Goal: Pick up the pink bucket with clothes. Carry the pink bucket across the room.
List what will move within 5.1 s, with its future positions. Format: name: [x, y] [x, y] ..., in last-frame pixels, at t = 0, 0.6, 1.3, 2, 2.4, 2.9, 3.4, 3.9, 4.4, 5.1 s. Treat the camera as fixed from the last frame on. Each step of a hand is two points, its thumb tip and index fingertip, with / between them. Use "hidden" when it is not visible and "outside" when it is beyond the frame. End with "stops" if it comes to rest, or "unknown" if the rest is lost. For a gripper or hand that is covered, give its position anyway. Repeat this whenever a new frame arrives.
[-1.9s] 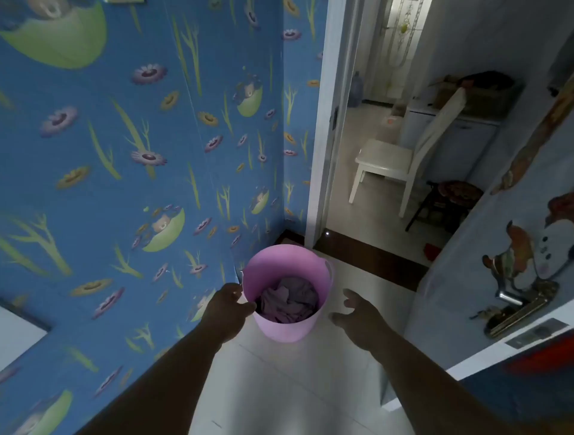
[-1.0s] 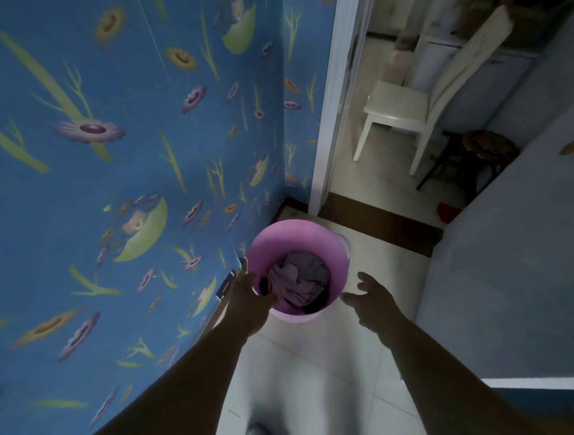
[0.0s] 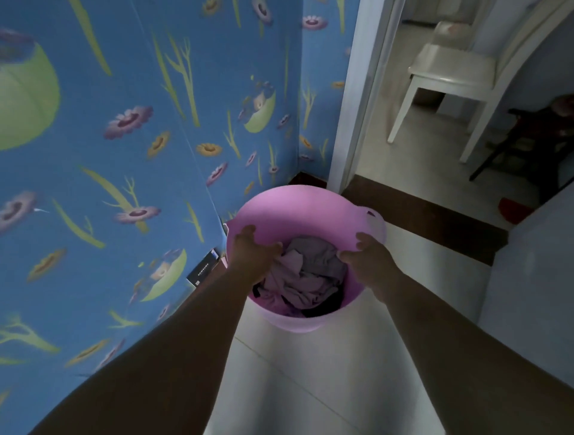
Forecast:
pink plastic bucket with clothes: [303, 257] [303, 257] [303, 260] [302, 260] [303, 260] [305, 264] [310, 268] [318, 239] [324, 180] outside
left hand: [278, 243]/[252, 225] [248, 268]/[214, 256] [247, 269]/[242, 270] [244, 277]/[242, 270] [245, 279]/[245, 273] [249, 282]/[249, 270] [249, 284]/[251, 271] [245, 261]/[251, 242] [213, 197]/[226, 178] outside
right hand: [337, 250]/[357, 233] [368, 262]/[392, 249] [356, 270]/[359, 259] [362, 277]/[355, 266] [361, 279]/[356, 269] [362, 285]/[357, 270] [370, 288]/[365, 272] [395, 271]/[390, 238] [457, 196]/[437, 184] unknown

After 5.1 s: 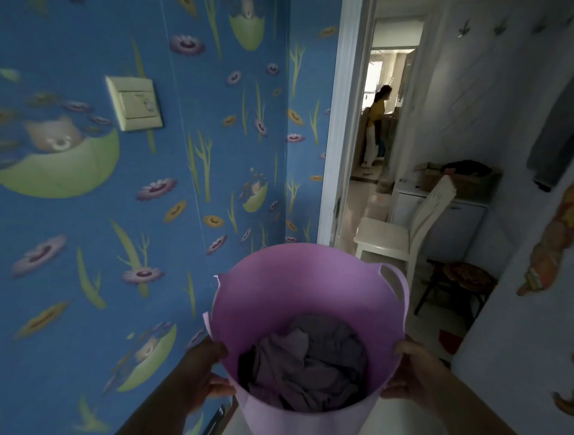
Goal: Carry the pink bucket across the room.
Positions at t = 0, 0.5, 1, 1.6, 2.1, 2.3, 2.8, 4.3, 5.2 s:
pink plastic bucket with clothes: [308, 336] [308, 380] outside outside hidden hidden hidden hidden hidden
left hand: [226, 356]/[234, 342] [203, 422]/[212, 405] outside outside unknown
right hand: [389, 362]/[376, 348] [400, 378]/[389, 369] [400, 427]/[397, 419] outside outside unknown

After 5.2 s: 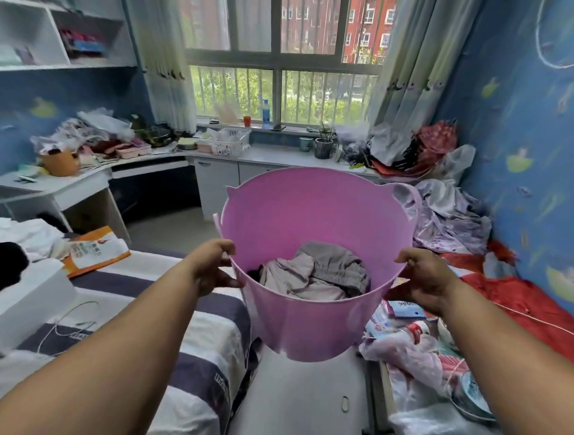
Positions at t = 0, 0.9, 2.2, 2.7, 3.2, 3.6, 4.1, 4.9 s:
pink plastic bucket with clothes: [314, 258] [308, 188] [281, 151] [279, 142] [268, 139] [255, 140] [243, 139] [232, 134]
left hand: [235, 256]/[242, 256] [258, 186]/[258, 188] [246, 151]/[247, 154] [247, 145]/[246, 148] [240, 143]/[236, 147] [227, 143]/[223, 147] [214, 141]/[210, 146] [211, 141]/[206, 147]
right hand: [394, 264]/[381, 258] [353, 187]/[349, 191] [313, 147]/[309, 149] [306, 137]/[301, 139] [294, 132]/[288, 136] [281, 132]/[276, 135] [268, 130]/[263, 132] [252, 124]/[247, 127]

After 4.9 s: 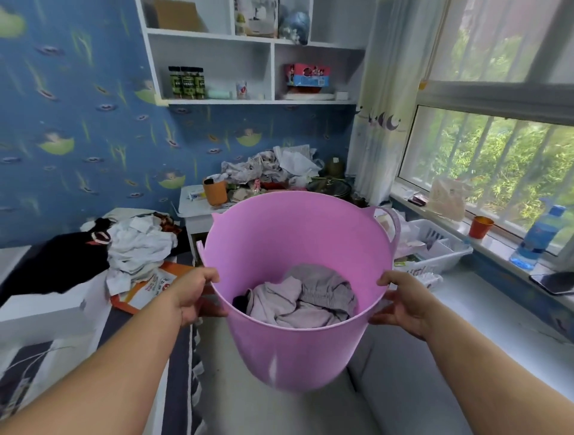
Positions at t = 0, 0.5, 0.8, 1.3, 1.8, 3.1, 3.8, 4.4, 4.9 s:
pink plastic bucket with clothes: [298, 287] [308, 281] [301, 276] [282, 255] [269, 245] [289, 225] [292, 224] [275, 236] [270, 249]
left hand: [220, 284]/[223, 285] [233, 283]/[237, 282] [230, 278]/[233, 275] [219, 255]/[224, 252] [211, 243]/[216, 241] [240, 226]/[243, 226] [244, 232]/[245, 230] [235, 247]/[236, 242] [231, 264]/[233, 257]
right hand: [377, 289]/[370, 282] [382, 277]/[373, 270] [372, 273]/[364, 265] [347, 257]/[344, 248] [330, 246]/[330, 239] [339, 223]/[335, 220] [335, 225]/[331, 219] [313, 244]/[310, 234] [303, 258]/[301, 246]

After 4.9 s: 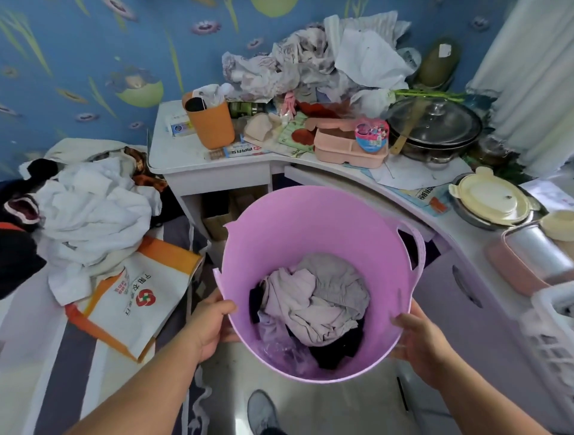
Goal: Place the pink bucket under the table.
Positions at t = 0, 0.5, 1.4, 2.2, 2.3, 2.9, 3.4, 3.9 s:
pink plastic bucket with clothes: [316, 284] [304, 278] [317, 262] [328, 246] [327, 245] [325, 242] stops
left hand: [236, 314]/[240, 289] [238, 301]/[242, 282] [268, 279]/[271, 265] [290, 254]/[289, 244] [290, 253]/[289, 243] [288, 253]/[287, 242] [295, 255]/[295, 249] [293, 253]/[294, 245]
right hand: [390, 325]/[384, 287] [360, 315]/[357, 286] [358, 288]/[356, 277] [362, 256]/[359, 251] [361, 254]/[357, 249] [358, 250]/[356, 242] stops

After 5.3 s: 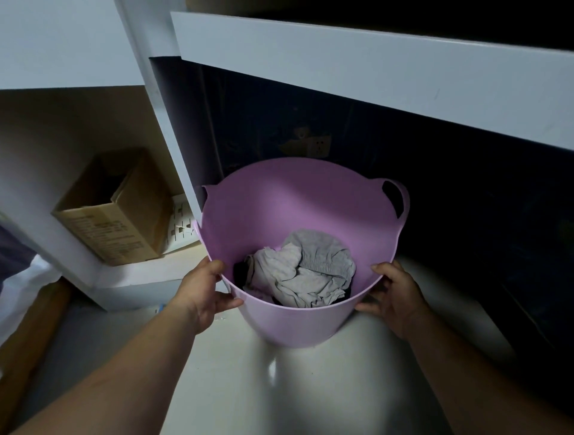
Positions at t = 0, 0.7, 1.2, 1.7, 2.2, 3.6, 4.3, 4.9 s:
pink plastic bucket with clothes: [299, 248] [300, 244] [299, 243] [300, 241] [298, 240] [299, 235] stops
left hand: [223, 269]/[230, 260] [228, 255]/[232, 255] [226, 251]/[227, 252] [233, 256]/[232, 250] [231, 257]/[231, 250] [237, 250]/[227, 240] [243, 252]/[243, 243] [244, 250]/[239, 245]
right hand: [371, 268]/[369, 254] [369, 264]/[368, 252] [368, 261]/[366, 249] [368, 257]/[366, 247] [367, 256]/[366, 246] [359, 256]/[362, 239] stops

